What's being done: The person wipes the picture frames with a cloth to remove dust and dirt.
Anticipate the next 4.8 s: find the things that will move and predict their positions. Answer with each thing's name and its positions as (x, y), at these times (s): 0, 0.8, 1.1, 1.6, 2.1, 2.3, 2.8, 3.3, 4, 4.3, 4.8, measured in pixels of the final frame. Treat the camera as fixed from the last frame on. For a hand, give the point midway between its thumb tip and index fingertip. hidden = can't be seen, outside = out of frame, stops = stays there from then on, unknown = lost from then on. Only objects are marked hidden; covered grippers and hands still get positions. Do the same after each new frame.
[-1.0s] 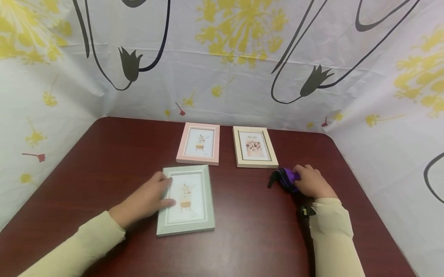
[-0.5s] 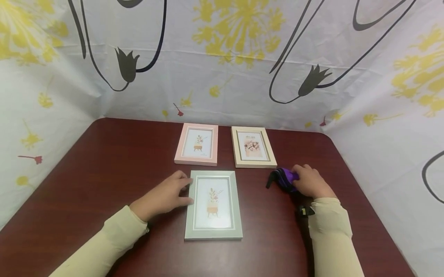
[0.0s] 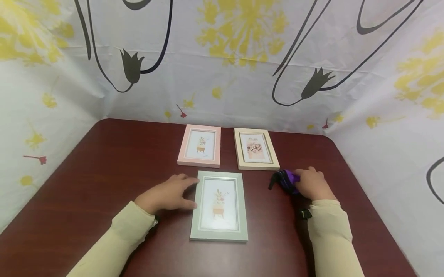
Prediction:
purple cloth with black trim: (287, 181) (289, 182) (277, 170) (231, 185) (228, 188) (229, 197) (231, 222) (230, 209) (229, 190) (230, 207) (232, 226)
right hand: (298, 178) (299, 179) (283, 167) (240, 179) (239, 184) (240, 192) (241, 219) (240, 206) (239, 186) (239, 203) (240, 221)

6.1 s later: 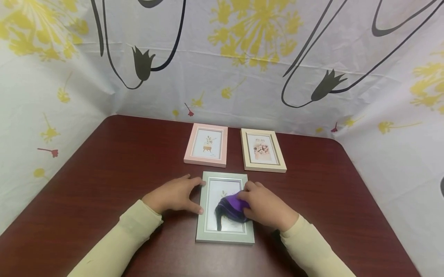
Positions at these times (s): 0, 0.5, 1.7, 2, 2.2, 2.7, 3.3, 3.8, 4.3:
purple cloth with black trim: (233, 207) (235, 225) (232, 184) (231, 184) (230, 184) (219, 182) (228, 184) (233, 182) (218, 179)
right hand: (244, 205) (246, 223) (242, 180) (241, 180) (239, 180) (224, 178) (234, 178) (243, 177) (227, 173)

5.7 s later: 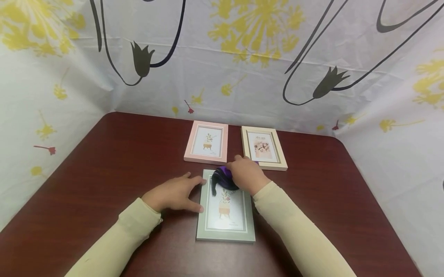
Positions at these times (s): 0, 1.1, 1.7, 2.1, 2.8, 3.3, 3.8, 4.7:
mint green picture frame: (226, 205) (226, 205) (226, 205) (226, 205) (226, 205) (225, 196) (222, 191) (222, 192)
purple cloth with black trim: (225, 177) (225, 176) (223, 189) (222, 204) (219, 222) (205, 229) (202, 219) (202, 221)
left hand: (209, 196) (209, 196) (209, 196) (209, 196) (209, 195) (208, 187) (206, 179) (206, 181)
right hand: (233, 170) (234, 170) (232, 184) (231, 201) (228, 220) (210, 229) (206, 219) (205, 221)

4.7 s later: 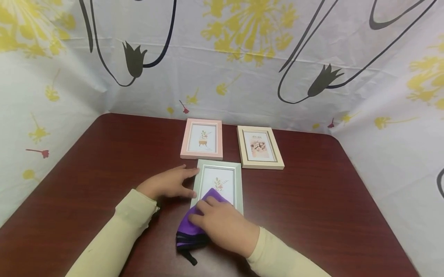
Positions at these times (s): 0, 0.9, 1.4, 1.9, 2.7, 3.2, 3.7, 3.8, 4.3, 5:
purple cloth with black trim: (197, 222) (228, 224) (199, 222) (199, 223) (223, 228) (203, 222) (204, 223) (209, 225) (224, 227) (283, 185)
right hand: (200, 222) (235, 222) (203, 222) (200, 223) (231, 225) (209, 220) (209, 225) (214, 225) (234, 221) (295, 184)

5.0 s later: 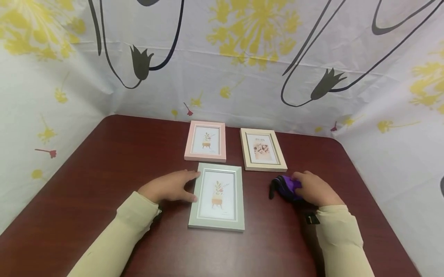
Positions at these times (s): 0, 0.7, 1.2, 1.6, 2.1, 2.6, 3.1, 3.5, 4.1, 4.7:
mint green picture frame: (218, 195) (183, 203) (144, 186) (147, 167) (155, 155) (155, 154) (164, 144) (167, 143) (161, 139) (162, 137)
left hand: (202, 186) (167, 193) (130, 178) (133, 160) (136, 164) (136, 170) (146, 163) (151, 157) (143, 151) (144, 148)

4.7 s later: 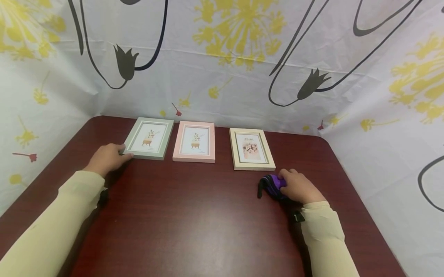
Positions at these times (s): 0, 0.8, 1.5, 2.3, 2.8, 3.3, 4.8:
cream picture frame: (251, 148) (251, 148) (251, 148) (251, 148) (249, 148) (245, 147) (242, 145)
left hand: (131, 150) (158, 150) (175, 159) (239, 169) (237, 165) (232, 164) unknown

